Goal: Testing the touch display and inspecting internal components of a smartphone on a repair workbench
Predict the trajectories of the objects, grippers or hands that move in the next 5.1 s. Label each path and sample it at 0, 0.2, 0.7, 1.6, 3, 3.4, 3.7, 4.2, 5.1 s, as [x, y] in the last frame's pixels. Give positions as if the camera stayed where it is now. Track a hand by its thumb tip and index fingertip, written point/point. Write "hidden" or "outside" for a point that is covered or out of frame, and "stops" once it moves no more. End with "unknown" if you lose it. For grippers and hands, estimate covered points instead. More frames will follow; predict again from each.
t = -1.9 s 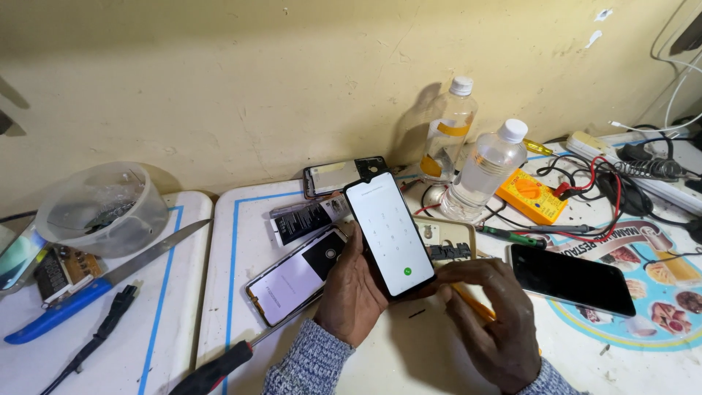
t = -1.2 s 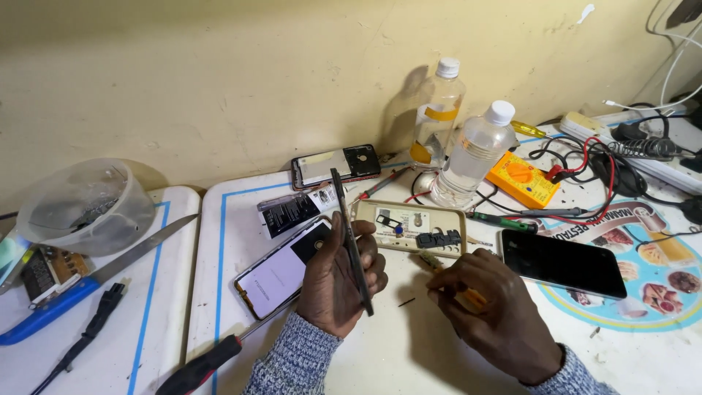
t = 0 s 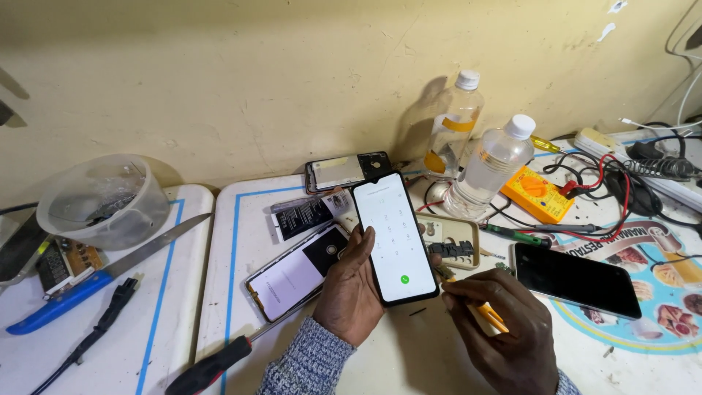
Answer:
black smartphone with back cover removed: [395, 238] [394, 237] [408, 244] [410, 245] [412, 247] [415, 248] [412, 246] [413, 247] [404, 243]
left hand: [373, 232]/[395, 208] [373, 231]/[388, 206] [381, 236]/[383, 215] [383, 234]/[401, 212] [386, 235]/[407, 212] [388, 236]/[410, 214] [385, 236]/[406, 214] [386, 236]/[406, 214] [368, 230]/[390, 202]
right hand: [447, 295]/[448, 290] [451, 296]/[452, 289] [426, 286]/[435, 264] [435, 286]/[442, 264] [427, 281]/[436, 265] [424, 281]/[433, 260] [431, 284]/[438, 266] [429, 282]/[437, 263] [435, 301]/[462, 243]

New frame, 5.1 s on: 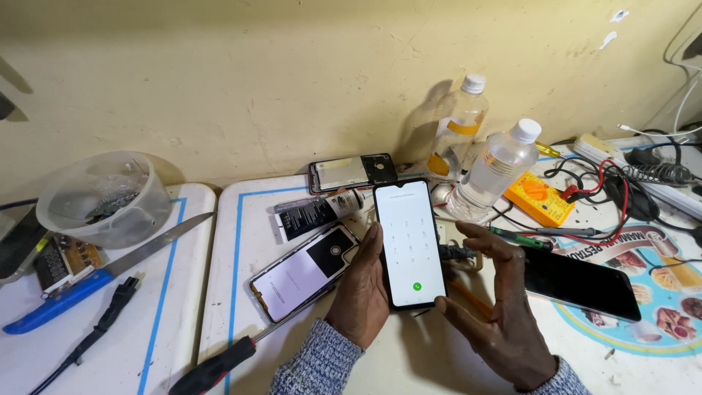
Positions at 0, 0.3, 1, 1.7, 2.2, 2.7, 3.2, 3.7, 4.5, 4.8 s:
black smartphone with back cover removed: [410, 244] [410, 244] [411, 243] [406, 241] [406, 240] [406, 241] [406, 241] [412, 244] [415, 254] [423, 264]
left hand: [376, 231]/[395, 203] [375, 231]/[393, 202] [377, 236]/[378, 219] [373, 236]/[374, 219] [371, 228]/[411, 209] [371, 229]/[410, 210] [371, 228]/[403, 206] [379, 238]/[390, 219] [389, 206]/[391, 233] [414, 221]/[418, 203]
right hand: [441, 302]/[468, 244] [440, 301]/[469, 246] [441, 299]/[464, 258] [443, 319]/[424, 303] [453, 309]/[435, 297] [451, 318]/[437, 321] [451, 311]/[431, 303] [478, 278]/[468, 265] [453, 299]/[436, 281] [455, 305]/[440, 291]

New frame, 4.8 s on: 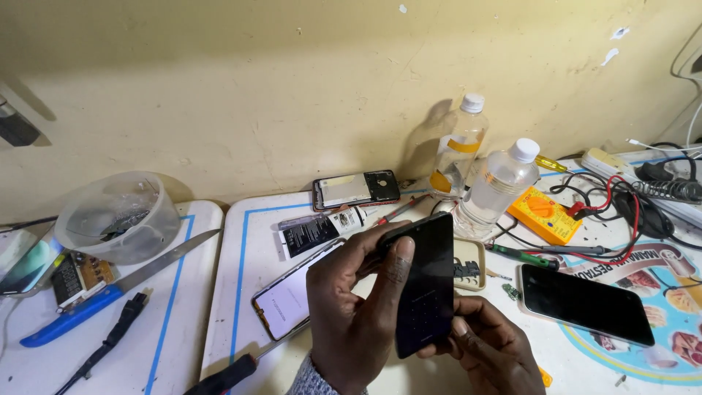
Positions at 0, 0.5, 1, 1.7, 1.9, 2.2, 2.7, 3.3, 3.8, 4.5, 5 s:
black smartphone with back cover removed: [421, 283] [438, 292] [449, 295] [476, 314] [463, 304] [438, 316] [426, 324] [389, 318] [408, 292] [345, 269] [368, 282]
left hand: [405, 244]/[411, 225] [438, 271]/[429, 246] [458, 279]/[445, 263] [498, 305]/[476, 289] [475, 305]/[457, 276] [450, 293]/[436, 249] [439, 284]/[428, 249] [387, 235]/[389, 235] [448, 290]/[411, 242] [343, 246]/[372, 227] [361, 245]/[409, 245]
right hand: [457, 324]/[442, 309] [459, 325]/[447, 313] [463, 326]/[459, 316] [488, 309]/[453, 290] [479, 330]/[470, 319] [463, 355]/[449, 349] [447, 367]/[430, 351] [416, 375]/[402, 358] [427, 359]/[422, 323] [470, 316]/[463, 304] [456, 339]/[449, 344]

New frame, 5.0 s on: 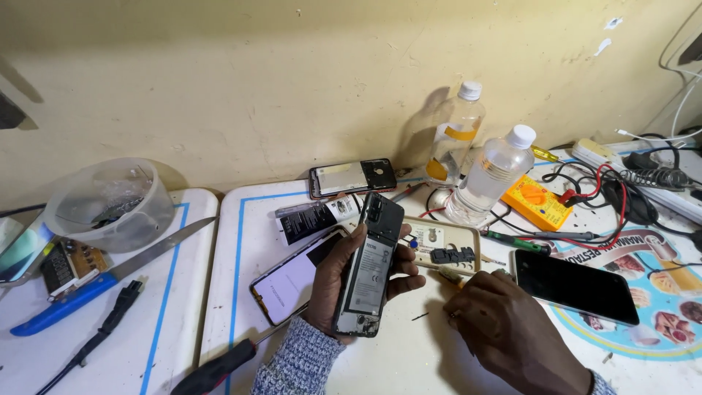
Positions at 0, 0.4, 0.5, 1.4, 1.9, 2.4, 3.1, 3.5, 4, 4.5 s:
black smartphone with back cover removed: [369, 264] [378, 270] [379, 271] [384, 276] [386, 275] [385, 274] [388, 282] [387, 279] [386, 276] [413, 269]
left hand: [362, 228]/[408, 229] [372, 234]/[417, 237] [373, 235]/[419, 238] [380, 238]/[424, 241] [386, 241]/[423, 242] [387, 239]/[419, 247] [384, 237]/[424, 245] [372, 228]/[426, 240] [370, 224]/[418, 232] [394, 232]/[379, 226]
right hand: [453, 319]/[446, 325] [466, 312]/[449, 307] [464, 320]/[451, 317] [472, 318]/[470, 300] [473, 321]/[465, 312] [467, 309]/[459, 315] [460, 297]/[449, 289] [456, 308]/[449, 294] [453, 305]/[445, 297] [450, 295]/[428, 284]

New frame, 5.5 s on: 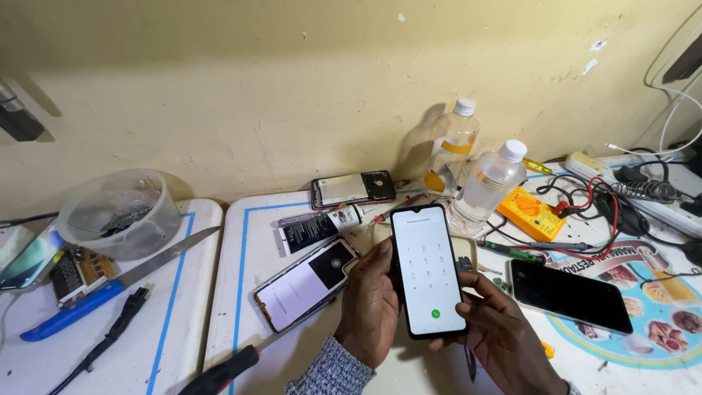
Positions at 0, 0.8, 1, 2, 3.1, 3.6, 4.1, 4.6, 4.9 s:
black smartphone with back cover removed: [429, 271] [399, 244] [399, 244] [390, 237] [392, 235] [386, 233] stops
left hand: [392, 244]/[415, 231] [366, 234]/[418, 231] [362, 233]/[403, 217] [357, 233]/[398, 221] [364, 233]/[399, 212] [357, 233]/[390, 217] stops
right hand: [458, 303]/[447, 277] [474, 303]/[462, 273] [440, 322]/[420, 297] [431, 311]/[412, 272] [425, 294]/[421, 249] [415, 328]/[399, 303] [455, 296]/[447, 245] [451, 299]/[442, 261] [447, 300]/[436, 281]

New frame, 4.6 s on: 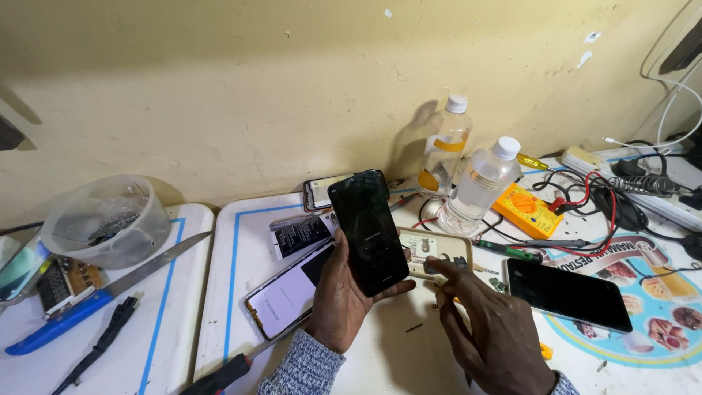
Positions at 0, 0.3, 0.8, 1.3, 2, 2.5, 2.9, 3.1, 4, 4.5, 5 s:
right hand: [440, 301]/[430, 263] [435, 303]/[424, 283] [419, 307]/[413, 307] [399, 307]/[390, 285] [398, 305]/[391, 286] [397, 305]/[392, 281] [398, 304]/[393, 290] [397, 303]/[392, 286] [401, 306]/[394, 284] [399, 303]/[396, 282] [398, 302]/[392, 277]

